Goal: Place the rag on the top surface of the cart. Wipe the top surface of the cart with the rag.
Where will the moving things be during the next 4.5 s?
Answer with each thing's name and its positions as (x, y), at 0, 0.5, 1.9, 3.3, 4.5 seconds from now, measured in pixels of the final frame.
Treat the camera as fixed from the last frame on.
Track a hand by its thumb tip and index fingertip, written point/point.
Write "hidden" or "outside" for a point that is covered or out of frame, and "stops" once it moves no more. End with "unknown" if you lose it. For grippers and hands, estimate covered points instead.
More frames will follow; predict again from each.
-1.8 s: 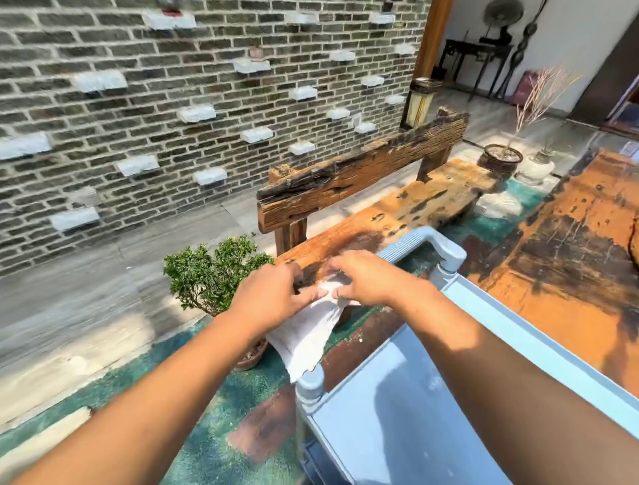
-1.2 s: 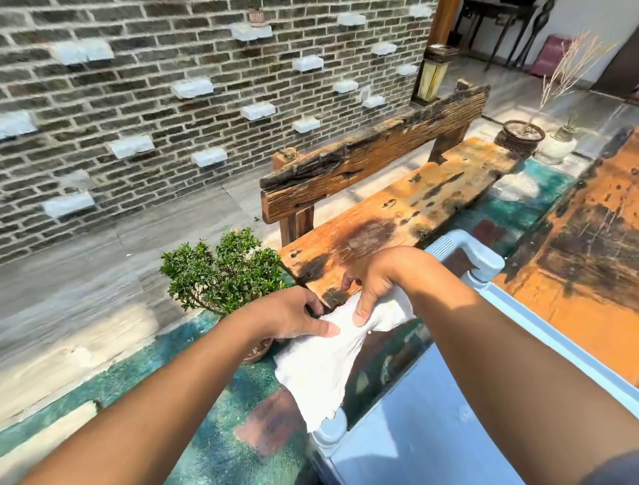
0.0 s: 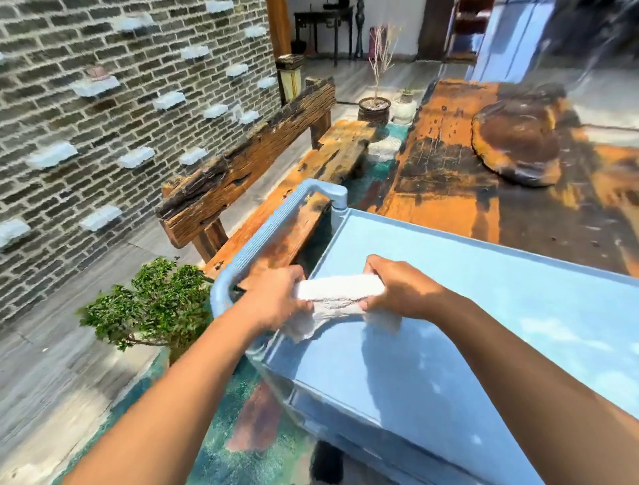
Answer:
white rag: (334, 300) (342, 370) (342, 364) (411, 258) (413, 370)
left hand: (313, 305)/(299, 292) (321, 337)/(317, 329) (325, 312)/(338, 295) (352, 321)/(343, 278) (353, 309)/(353, 286)
right hand: (361, 304)/(371, 286) (377, 356)/(393, 361) (325, 380)/(316, 350) (389, 251)/(401, 236) (389, 381)/(400, 348)

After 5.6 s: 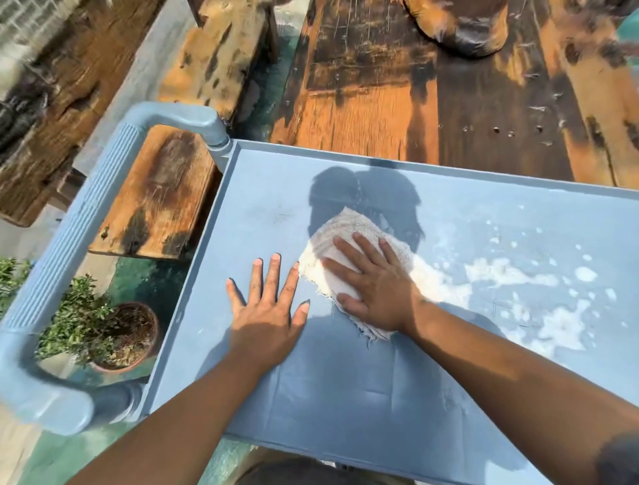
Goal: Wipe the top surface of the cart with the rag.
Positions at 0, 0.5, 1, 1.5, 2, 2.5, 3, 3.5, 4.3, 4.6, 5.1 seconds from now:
white rag: (364, 272) (366, 209) (390, 270) (387, 388) (446, 416) (432, 391) (422, 286) (433, 219) (482, 327) (495, 391) (533, 420)
left hand: (302, 302)/(293, 266) (314, 322)/(320, 282) (312, 318)/(321, 281) (318, 314)/(321, 276) (352, 330)/(339, 300) (384, 311)/(385, 278) (381, 308)/(382, 266) (385, 310)/(392, 272) (385, 300)/(393, 269) (390, 300)/(397, 268) (388, 326)/(399, 289)
right hand: (340, 293)/(328, 256) (342, 213)/(348, 183) (361, 270)/(385, 237) (358, 409)/(381, 348) (442, 452)/(430, 388) (417, 428)/(400, 370) (392, 302)/(393, 257) (395, 214)/(416, 183) (429, 322)/(473, 293) (437, 399)/(473, 347) (507, 467)/(488, 391)

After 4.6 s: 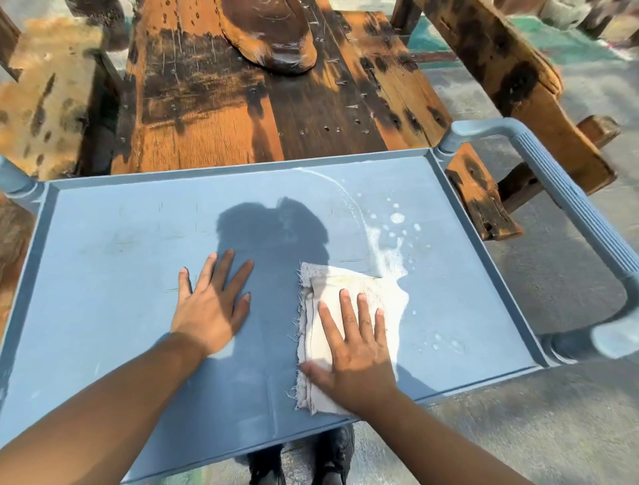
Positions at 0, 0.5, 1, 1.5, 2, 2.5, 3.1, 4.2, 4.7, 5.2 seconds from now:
white rag: (347, 335) (372, 344) (325, 288) (299, 214) (322, 204) (374, 221) (399, 290) (406, 266) (407, 199) (427, 256)
left hand: (244, 292)/(247, 262) (250, 316)/(252, 279) (281, 300)/(263, 269) (285, 291)/(274, 257) (287, 257)/(278, 231) (310, 262)/(319, 234) (327, 279)/(320, 251) (356, 294)/(354, 261) (355, 281)/(355, 248) (355, 278)/(351, 245)
right hand: (304, 362)/(325, 306) (363, 392)/(336, 336) (306, 312)/(285, 273) (269, 221)/(268, 190) (291, 198)/(306, 173) (337, 215)/(366, 189) (357, 290)/(392, 253) (370, 272)/(382, 230) (375, 194)/(397, 167) (390, 244)/(431, 222)

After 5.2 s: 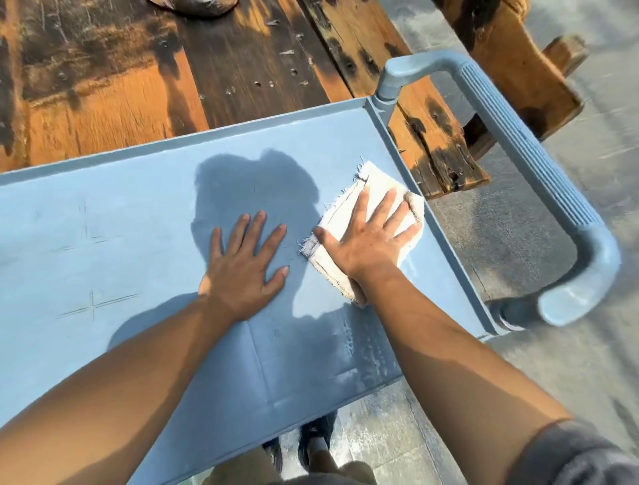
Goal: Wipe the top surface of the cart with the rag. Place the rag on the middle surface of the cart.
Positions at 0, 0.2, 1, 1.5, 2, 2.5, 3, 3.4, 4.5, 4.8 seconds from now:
white rag: (364, 230) (373, 272) (420, 367) (445, 382) (342, 418) (163, 458) outside (199, 426) (293, 467) outside
left hand: (283, 266)/(278, 228) (282, 265)/(278, 226) (271, 324)/(256, 287) (228, 433)/(201, 385) (216, 437)/(200, 386) outside outside outside outside outside
right hand: (320, 222)/(368, 189) (327, 265)/(379, 228) (389, 373)/(437, 341) (429, 391)/(453, 352) (322, 445)/(347, 393) (126, 477)/(120, 424) outside (142, 468)/(160, 389) (308, 470)/(307, 434) outside

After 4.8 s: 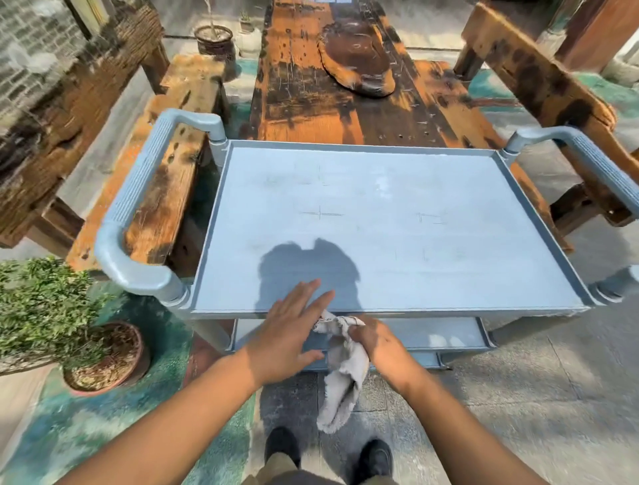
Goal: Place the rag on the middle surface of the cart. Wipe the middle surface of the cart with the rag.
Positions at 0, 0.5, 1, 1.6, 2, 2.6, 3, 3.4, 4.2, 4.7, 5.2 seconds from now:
white rag: (342, 368) (304, 409) (302, 410) (291, 358) (282, 341) (281, 336) (280, 307) (285, 259) (329, 253) (313, 310) (364, 327)
left hand: (324, 346)/(329, 288) (274, 378)/(288, 370) (280, 403)/(292, 396) (274, 358)/(282, 357) (267, 327)/(259, 325) (258, 308)/(256, 299) (252, 302)/(255, 297) (265, 309)/(262, 292) (272, 306)/(269, 291) (272, 303)/(266, 287) (280, 304)/(276, 289)
right hand: (352, 328)/(337, 332) (288, 412)/(300, 376) (332, 408)/(327, 384) (322, 356)/(316, 349) (301, 330)/(304, 332) (274, 351)/(262, 341) (264, 322)/(249, 309) (267, 267)/(262, 251) (313, 255)/(312, 240) (298, 319)/(286, 308) (357, 334)/(345, 324)

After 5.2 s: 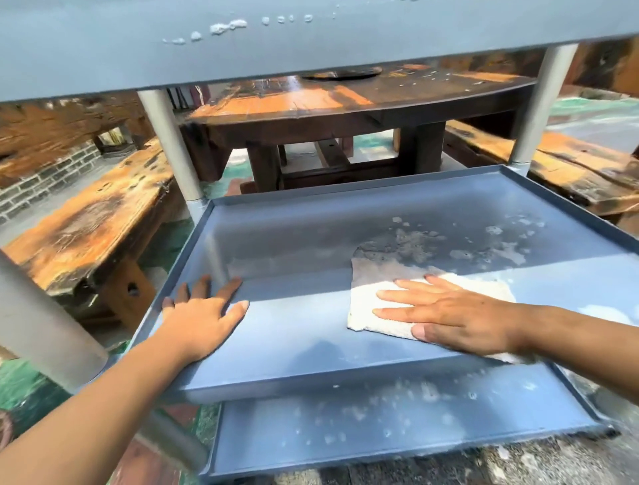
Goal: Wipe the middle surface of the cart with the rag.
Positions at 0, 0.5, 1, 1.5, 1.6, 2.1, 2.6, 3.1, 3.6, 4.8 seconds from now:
white rag: (424, 305) (321, 329) (402, 314) (311, 328) (312, 329) (358, 251) (506, 224) (390, 244) (478, 291) (420, 314)
left hand: (242, 301)/(237, 280) (281, 260)/(278, 262) (288, 259)/(283, 253) (281, 243)/(282, 237) (287, 245)/(286, 240) (307, 279)/(300, 248) (320, 297)/(312, 263) (317, 291)/(315, 262) (312, 286)/(313, 261) (367, 251)/(344, 246)
right hand: (412, 327)/(378, 309) (294, 364)/(260, 357) (402, 360)/(364, 339) (275, 400)/(238, 363) (281, 397)/(246, 361) (326, 259)/(304, 246) (462, 204)/(466, 194) (349, 252)/(344, 232) (462, 319)/(431, 294) (418, 357)/(380, 334)

